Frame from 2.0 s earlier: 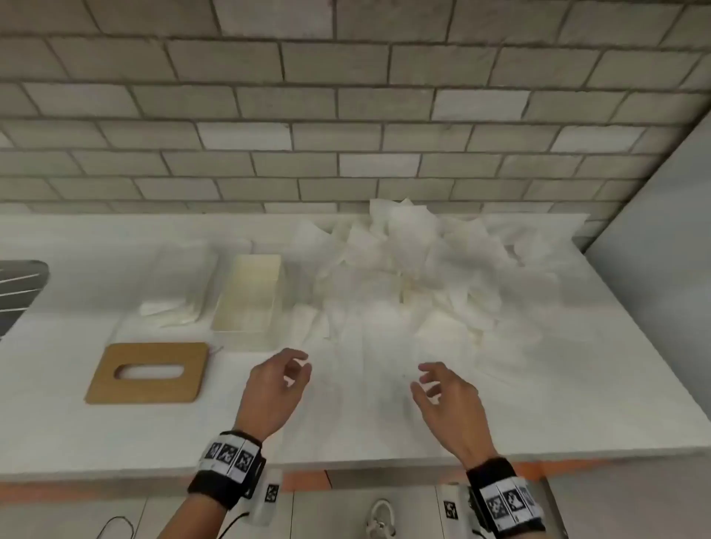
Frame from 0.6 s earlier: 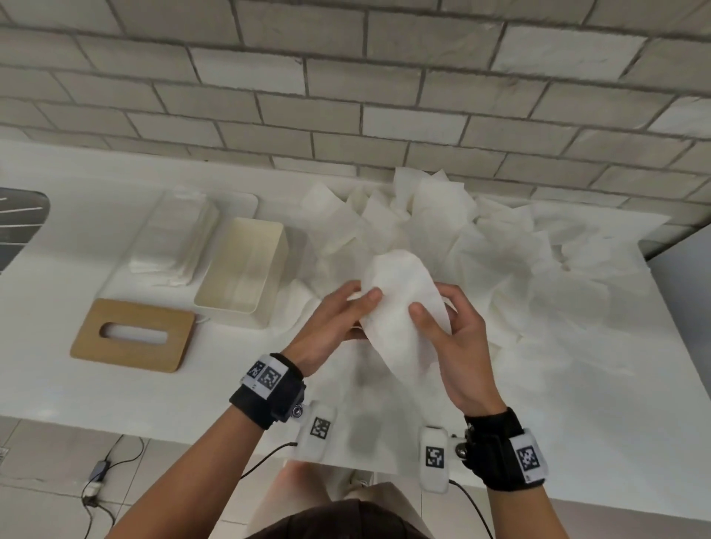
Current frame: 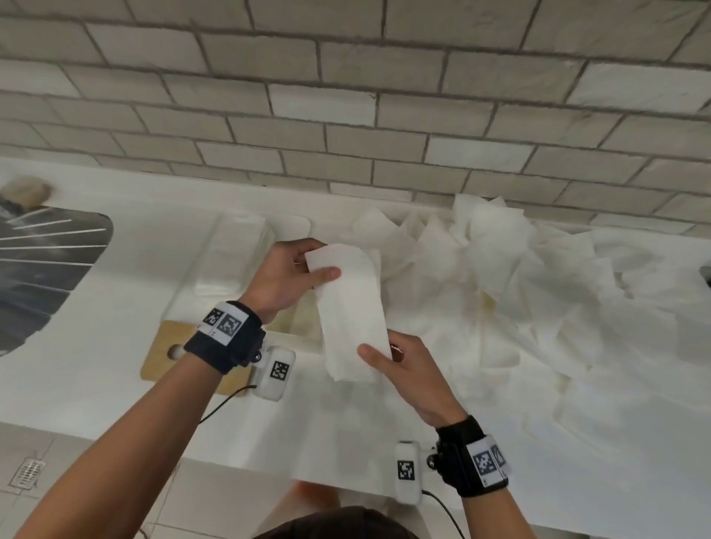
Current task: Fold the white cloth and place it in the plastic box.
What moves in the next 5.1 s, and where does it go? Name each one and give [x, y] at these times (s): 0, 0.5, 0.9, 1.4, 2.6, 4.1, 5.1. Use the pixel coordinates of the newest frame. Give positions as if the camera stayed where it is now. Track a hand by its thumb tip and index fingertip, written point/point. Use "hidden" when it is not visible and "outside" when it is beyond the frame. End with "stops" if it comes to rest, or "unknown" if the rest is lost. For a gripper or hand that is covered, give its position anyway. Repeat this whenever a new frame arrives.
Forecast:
white cloth: [351, 313] [296, 277] [305, 279] [299, 275] hidden hidden hidden
white cloth: hidden hidden hidden hidden [249, 260] [302, 275] [313, 290]
left hand: [339, 272]/[336, 259] [307, 238]/[296, 218] [292, 278]/[297, 263] [310, 314]/[313, 303] [241, 235]/[235, 238] [294, 275]/[298, 260] [435, 296]/[433, 293]
right hand: [364, 346]/[360, 333] [308, 307]/[306, 299] [295, 307]/[303, 303] [393, 359]/[432, 362] [332, 268]/[359, 238] [300, 303]/[309, 293] [448, 302]/[445, 290]

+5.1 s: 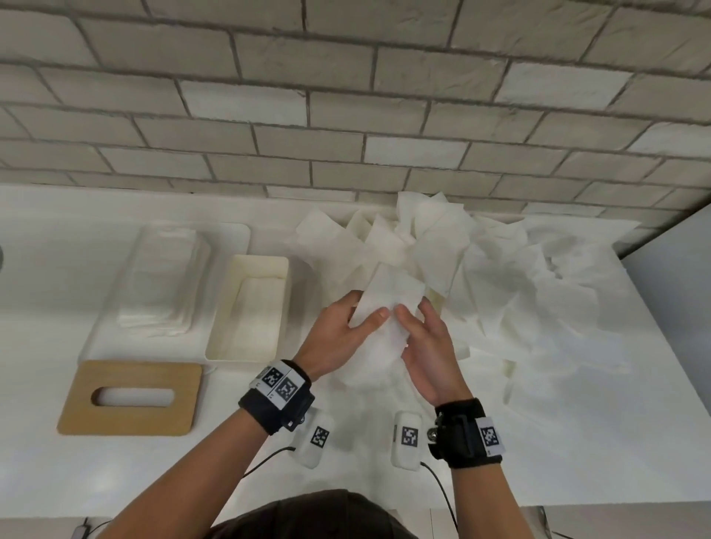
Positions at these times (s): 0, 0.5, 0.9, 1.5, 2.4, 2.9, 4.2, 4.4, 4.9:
white cloth: [383, 317] [276, 308] [237, 225] [236, 300] [251, 308] [251, 308] hidden hidden hidden
white cloth: hidden hidden hidden hidden [384, 283] [325, 272] [248, 309] stops
left hand: [384, 307]/[382, 303] [283, 313]/[282, 317] [215, 295]/[205, 288] [215, 323]/[215, 309] [379, 291]/[378, 273] [311, 269]/[321, 262] [213, 338]/[212, 302] [231, 326]/[228, 298] [378, 331]/[332, 268]
right hand: [398, 311]/[393, 297] [289, 252]/[300, 253] [246, 214]/[252, 207] [219, 353]/[231, 333] [394, 277]/[396, 250] [328, 279]/[341, 265] [259, 316]/[269, 304] [349, 305]/[359, 288] [384, 305]/[375, 300]

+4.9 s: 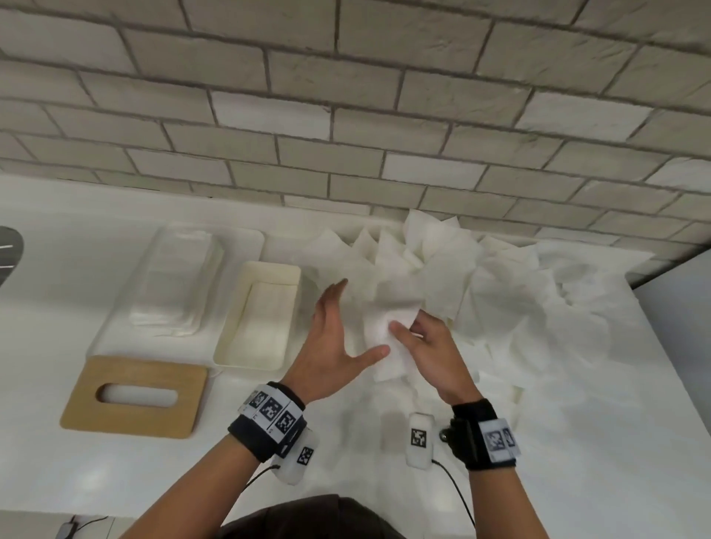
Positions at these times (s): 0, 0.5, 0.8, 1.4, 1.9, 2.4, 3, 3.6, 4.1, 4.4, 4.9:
white cloth: [389, 337] [363, 315] [348, 323] [319, 309] [257, 327] [227, 327] [205, 292] [106, 271] [130, 281] [175, 281] [220, 299]
white cloth: hidden hidden hidden hidden [317, 338] [248, 356] [227, 327] [215, 235] [243, 307] [214, 345] hidden
left hand: [388, 347]/[345, 281] [364, 317]/[328, 274] [354, 327]/[347, 317] [329, 306]/[329, 302] [265, 297]/[282, 313] [251, 286]/[264, 331] [245, 312]/[253, 326] [126, 265]/[127, 258] [153, 283]/[108, 230] [194, 294]/[182, 256] [229, 259]/[236, 253]
right hand: [394, 321]/[386, 316] [418, 293]/[437, 277] [444, 274]/[443, 269] [322, 392]/[341, 369] [356, 320]/[360, 339] [295, 324]/[308, 335] [253, 315]/[259, 306] [253, 257]/[247, 251] [242, 349]/[239, 349] [235, 283]/[245, 270] [258, 321]/[290, 287]

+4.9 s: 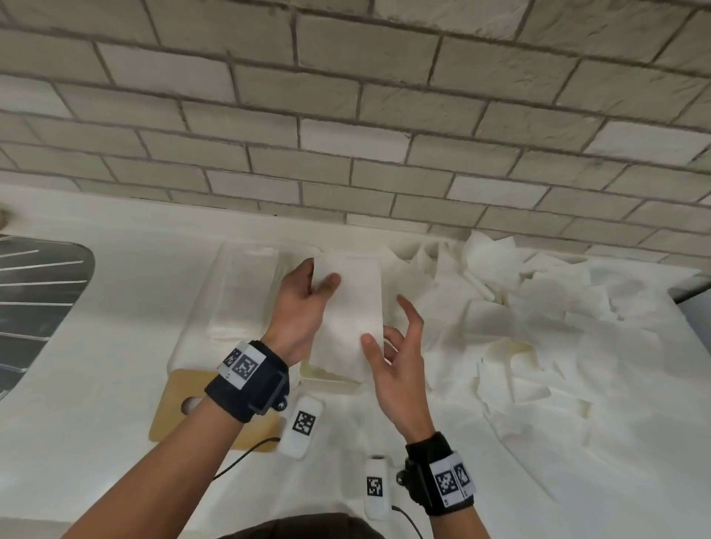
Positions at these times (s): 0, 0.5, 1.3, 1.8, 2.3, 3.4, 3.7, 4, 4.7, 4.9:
white cloth: [348, 315] [329, 322] [348, 331] hidden hidden hidden hidden hidden hidden hidden
bunch of white cloths: hidden [404, 293] [407, 285] [420, 301] [372, 334] [241, 331] [268, 324] [269, 318] [241, 321] [250, 319]
left hand: [335, 276]/[339, 270] [315, 329]/[303, 303] [336, 320]/[339, 296] [422, 285]/[415, 268] [344, 289]/[348, 283] [248, 317]/[238, 297] [281, 314]/[269, 290] [282, 300]/[277, 286] [238, 303]/[234, 285] [244, 298]/[241, 280]
right hand: [366, 335]/[393, 303] [341, 350]/[343, 334] [422, 282]/[425, 268] [439, 277]/[436, 255] [408, 316]/[405, 314] [336, 351]/[341, 337] [314, 310]/[312, 308] [349, 310]/[349, 321] [357, 310]/[349, 301] [332, 334]/[339, 320]

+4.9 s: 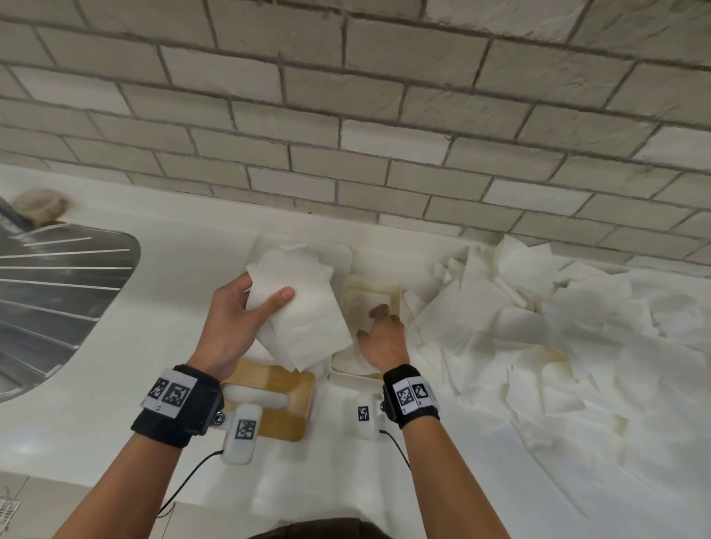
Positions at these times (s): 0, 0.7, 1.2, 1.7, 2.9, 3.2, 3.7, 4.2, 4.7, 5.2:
bunch of white cloths: [300, 308] [360, 303] [380, 276] [381, 286] [436, 327] [436, 327] hidden hidden hidden hidden
white cloth: [363, 328] [366, 342] [369, 357] hidden hidden hidden hidden hidden hidden hidden
white cloth: hidden hidden hidden hidden [452, 313] [488, 321] [497, 301] [392, 313] [373, 335] [386, 332]
left hand: [287, 290]/[284, 272] [331, 268]/[337, 266] [362, 253]/[351, 265] [372, 270]/[368, 263] [377, 341]/[378, 315] [453, 360]/[437, 284] [472, 294]/[455, 294] [365, 288]/[357, 282] [341, 364]/[338, 329] [427, 365]/[436, 354]
right hand: [362, 331]/[369, 317] [364, 304]/[375, 315] [394, 301]/[398, 305] [383, 321]/[409, 300] [456, 333]/[480, 311] [489, 316]/[484, 311] [510, 309]/[501, 294] [399, 338]/[402, 319] [382, 345]/[384, 324] [490, 382]/[487, 369]

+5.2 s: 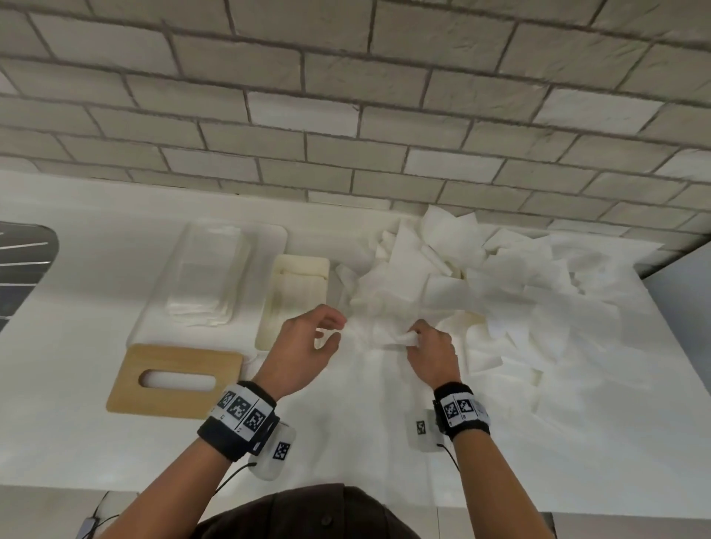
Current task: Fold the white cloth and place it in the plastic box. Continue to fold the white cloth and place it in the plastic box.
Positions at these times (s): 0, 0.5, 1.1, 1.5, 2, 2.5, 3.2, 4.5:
white cloth: [391, 331] [433, 272] [396, 283] [310, 273] [293, 304] hidden hidden hidden
white cloth: hidden [409, 308] [327, 304] [212, 295] [199, 305] [221, 317] [243, 303] [281, 275]
left hand: [337, 333]/[344, 322] [417, 294]/[402, 238] [331, 284]/[325, 281] [210, 271]/[203, 273] [195, 291]/[197, 289] [224, 281]/[232, 287] [249, 302]/[250, 286] [283, 244]/[279, 228]
right hand: [414, 347]/[412, 335] [446, 254]/[439, 255] [405, 289]/[404, 279] [329, 272]/[345, 241] [291, 328]/[293, 300] [225, 292]/[241, 267] [263, 257]/[261, 257] [300, 313]/[299, 291]

